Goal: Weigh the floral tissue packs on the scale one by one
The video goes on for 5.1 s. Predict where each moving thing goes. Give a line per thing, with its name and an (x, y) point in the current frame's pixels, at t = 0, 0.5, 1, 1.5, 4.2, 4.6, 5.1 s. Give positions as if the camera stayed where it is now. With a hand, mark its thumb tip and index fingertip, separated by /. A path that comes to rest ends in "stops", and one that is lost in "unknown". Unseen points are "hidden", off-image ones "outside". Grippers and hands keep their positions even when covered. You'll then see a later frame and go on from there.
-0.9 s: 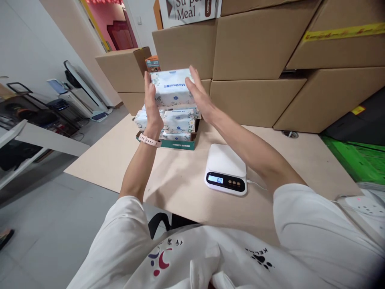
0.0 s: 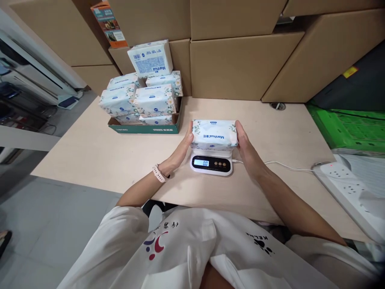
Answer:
floral tissue pack: (214, 134) (215, 134) (215, 134) (215, 134) (290, 132) (309, 119) (312, 118)
left hand: (191, 131)/(191, 118) (173, 127)/(183, 122) (173, 127)/(185, 124) (173, 127)/(186, 123) unknown

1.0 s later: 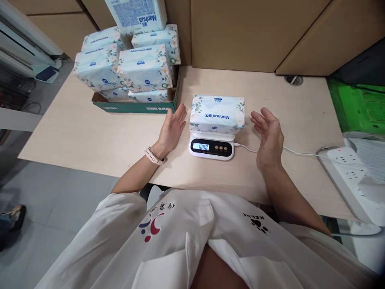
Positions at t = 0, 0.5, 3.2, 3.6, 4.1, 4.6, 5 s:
floral tissue pack: (217, 114) (217, 114) (305, 113) (330, 96) (335, 95) stops
floral tissue pack: (146, 68) (146, 68) (146, 68) (146, 68) (144, 70) (199, 83) (218, 111)
right hand: (278, 120)/(259, 109) (275, 120)/(257, 109) (298, 112)/(336, 98) (308, 100)/(317, 83) (160, 43)/(159, 52) (234, 88)/(220, 72) (251, 122)/(246, 103)

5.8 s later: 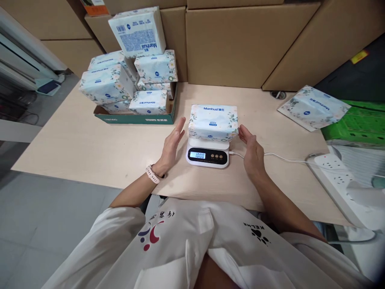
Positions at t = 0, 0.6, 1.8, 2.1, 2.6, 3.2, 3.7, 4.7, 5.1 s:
floral tissue pack: (314, 108) (314, 108) (314, 108) (314, 108) (314, 108) (310, 102) (308, 101) (318, 103) (318, 103)
floral tissue pack: (213, 123) (213, 123) (213, 123) (213, 123) (229, 115) (272, 118) (270, 99) stops
left hand: (178, 129)/(185, 115) (178, 130)/(183, 115) (179, 131)/(185, 118) (179, 129)/(184, 117) (209, 129)/(208, 110) (256, 132)/(277, 106) (260, 112)/(278, 90) (122, 103)/(132, 114) (131, 93)/(138, 110)
right hand: (253, 134)/(238, 124) (248, 138)/(233, 127) (245, 139)/(232, 127) (247, 137)/(234, 126) (254, 126)/(245, 114) (288, 115)/(327, 92) (313, 114)/(310, 92) (159, 98)/(161, 100) (152, 91)/(157, 87)

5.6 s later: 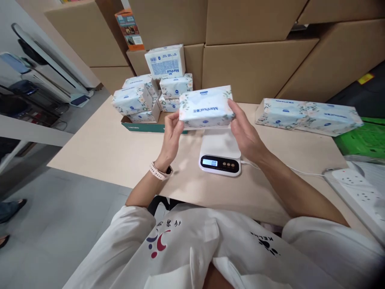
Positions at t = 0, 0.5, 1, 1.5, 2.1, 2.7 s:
floral tissue pack: (206, 108) (228, 132) stops
left hand: (179, 119)/(180, 114) (209, 139)/(206, 134) (192, 133)/(197, 130) stops
right hand: (229, 120)/(224, 98) (252, 149)/(248, 130) (277, 147)/(270, 130) (275, 147)/(265, 132) (284, 148)/(272, 130) (281, 148)/(268, 132)

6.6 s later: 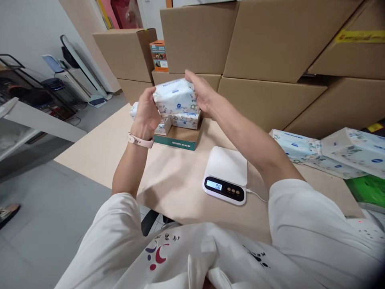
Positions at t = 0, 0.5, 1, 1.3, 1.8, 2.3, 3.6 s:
floral tissue pack: (175, 96) (240, 151) (236, 157) stops
left hand: (155, 86)/(171, 84) (219, 140)/(221, 123) unknown
right hand: (187, 63)/(178, 84) (272, 155)/(263, 134) (265, 169)/(264, 153) (290, 181)/(286, 162) (295, 178)/(275, 163) (293, 177)/(269, 164) (293, 180)/(270, 163)

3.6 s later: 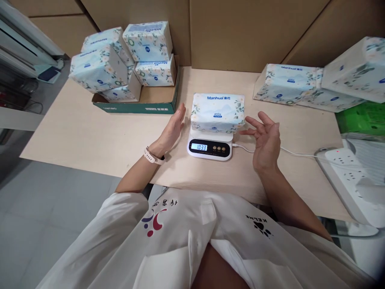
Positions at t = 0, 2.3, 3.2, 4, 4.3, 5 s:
floral tissue pack: (148, 42) (148, 42) (147, 44) (209, 102) (217, 114) (217, 114)
left hand: (180, 106)/(185, 100) (119, 48)/(119, 39) (116, 34)/(124, 40) (185, 122)/(191, 93) (186, 122)/(188, 104) (167, 112)/(182, 110)
right hand: (279, 124)/(256, 111) (186, 21)/(179, 38) unknown

